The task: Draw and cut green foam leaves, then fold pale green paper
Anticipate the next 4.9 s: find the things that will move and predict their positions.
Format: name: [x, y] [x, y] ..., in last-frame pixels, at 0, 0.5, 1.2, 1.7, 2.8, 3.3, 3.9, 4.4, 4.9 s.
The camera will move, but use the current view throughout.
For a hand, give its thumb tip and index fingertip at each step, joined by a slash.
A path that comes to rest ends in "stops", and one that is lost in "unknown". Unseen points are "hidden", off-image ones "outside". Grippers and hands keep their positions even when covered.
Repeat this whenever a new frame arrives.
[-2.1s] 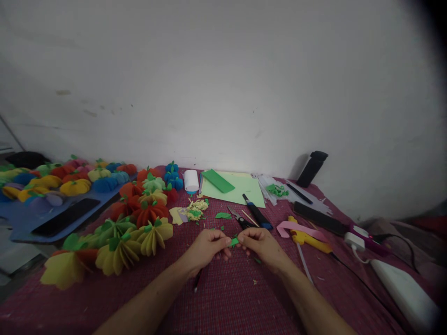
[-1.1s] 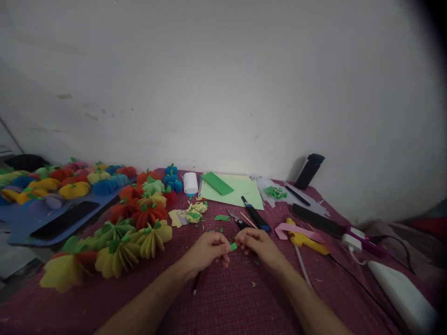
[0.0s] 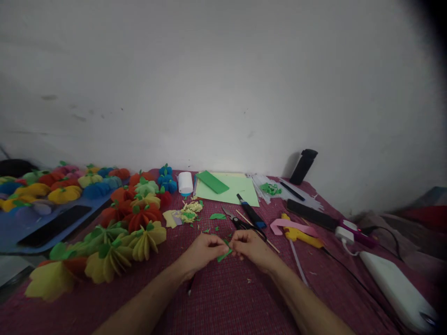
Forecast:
small green leaf cutout: [225, 254] [224, 253] [209, 227] [206, 225] [198, 226] [199, 226] [207, 227] [225, 235] [222, 232]
black-handled scissors: [237, 222] [237, 222] [239, 226] [244, 215] [222, 244] [223, 244] [234, 220] [233, 229] [236, 225]
left hand: [229, 248]/[227, 256] [228, 251]/[225, 257] [211, 223]/[209, 223] [207, 219]/[206, 222] [198, 215]/[198, 221] [199, 215]/[198, 222] [205, 219]/[205, 223] [223, 231]/[221, 235] [221, 229]/[219, 230]
right hand: [232, 246]/[232, 250] [234, 231]/[233, 237] [247, 239]/[245, 229] [241, 232]/[240, 223] [227, 259]/[218, 243] [225, 259]/[218, 244] [235, 239]/[231, 221] [224, 242]/[232, 221] [225, 240]/[231, 223]

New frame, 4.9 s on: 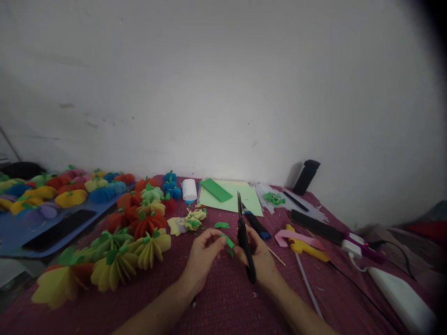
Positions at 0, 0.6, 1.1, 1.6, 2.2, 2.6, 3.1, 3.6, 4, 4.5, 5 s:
small green leaf cutout: [228, 242] [225, 245] [206, 226] [198, 224] stops
black-handled scissors: [243, 234] [240, 240] [237, 242] [226, 255] stops
left hand: [227, 239]/[226, 239] [233, 249]/[229, 254] [213, 228]/[211, 232] [206, 223]/[203, 225] [207, 223]/[204, 224] [205, 223]/[202, 226] [205, 222]/[203, 228] stops
right hand: [231, 249]/[237, 232] [231, 253]/[236, 234] [234, 255]/[228, 239] [225, 274]/[219, 258] [224, 267]/[221, 261] [225, 271]/[221, 262] [224, 270]/[219, 257] [226, 274]/[219, 257] [226, 272]/[220, 259] [226, 272]/[220, 264] [226, 272]/[220, 260]

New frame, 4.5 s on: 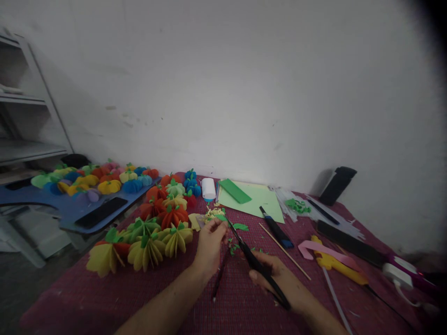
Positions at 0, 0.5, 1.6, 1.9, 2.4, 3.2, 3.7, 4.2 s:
small green leaf cutout: [222, 219] [223, 219] [222, 219] [223, 220] [233, 225] [252, 249] [249, 246] [253, 251]
black-handled scissors: [251, 259] [251, 258] [251, 258] [253, 248] [264, 237] [266, 242] [263, 235] [263, 235]
left hand: [230, 222]/[225, 229] [229, 222]/[225, 229] [229, 223]/[226, 230] [229, 223]/[227, 228] [239, 229]/[237, 235] [258, 255]/[256, 264] [253, 253]/[254, 260] [257, 256]/[258, 264]
right hand: [249, 273]/[241, 264] [248, 273]/[241, 260] [247, 272]/[242, 266] [250, 260]/[246, 255] [265, 244]/[268, 230] [272, 254]/[273, 244] [260, 253]/[252, 245] [259, 249]/[253, 249]

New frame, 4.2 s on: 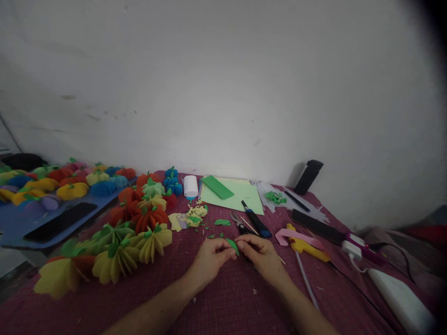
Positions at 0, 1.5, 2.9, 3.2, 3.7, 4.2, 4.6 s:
small green leaf cutout: [233, 246] [234, 255] [232, 250] [233, 257] [235, 253] [231, 281] [231, 281]
dark red pencil: [195, 299] [195, 299] [195, 299] [195, 299] [195, 299] [212, 265] [225, 280]
left hand: [236, 250]/[237, 258] [235, 264]/[235, 271] [235, 244]/[234, 250] [234, 250]/[232, 254] [236, 258]/[232, 239] [208, 275]/[199, 278] [210, 284]/[206, 292]
right hand: [238, 243]/[233, 244] [239, 255]/[235, 257] [238, 242]/[237, 250] [234, 245]/[235, 251] [238, 244]/[240, 253] [238, 253]/[239, 264] [230, 266]/[217, 252]

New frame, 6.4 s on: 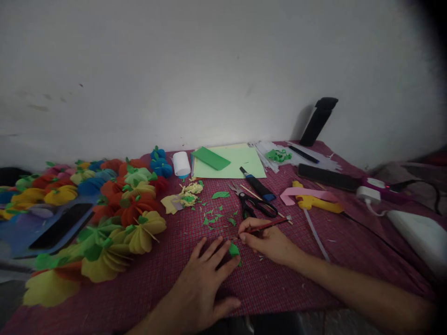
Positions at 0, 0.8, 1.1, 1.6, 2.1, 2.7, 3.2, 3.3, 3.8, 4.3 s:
left hand: [237, 306]/[242, 260] [237, 307]/[242, 259] [236, 311]/[243, 260] [236, 319]/[243, 264] [233, 315]/[243, 266] [232, 316]/[245, 269] [230, 320]/[244, 267] [232, 320]/[246, 270] [230, 322]/[245, 271] [228, 321]/[246, 270]
right hand: [242, 235]/[241, 237] [240, 239]/[238, 243] [240, 239]/[238, 244] [241, 242]/[240, 247] [242, 239]/[241, 243] [242, 244]/[241, 247] [243, 246]/[242, 250] stops

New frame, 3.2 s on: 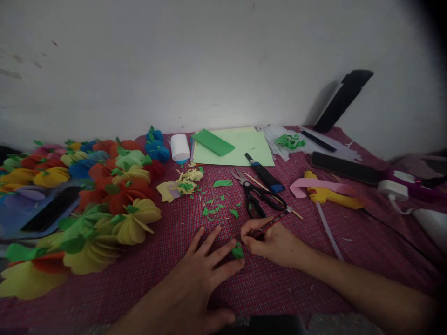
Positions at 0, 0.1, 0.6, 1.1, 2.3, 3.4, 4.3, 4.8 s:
dark red pencil: [266, 226] [266, 226] [266, 227] [266, 229] [274, 226] [274, 229] [275, 234] [274, 236]
left hand: [229, 322]/[247, 266] [230, 323]/[248, 269] [228, 324]/[248, 270] [226, 322]/[249, 269] [221, 321]/[248, 267] stops
right hand: [246, 242]/[245, 246] [246, 242]/[245, 246] [246, 243]/[245, 248] [247, 245]/[245, 249] [248, 233]/[247, 235] [250, 241]/[249, 246] [252, 245]/[251, 250] [250, 249]/[249, 254]

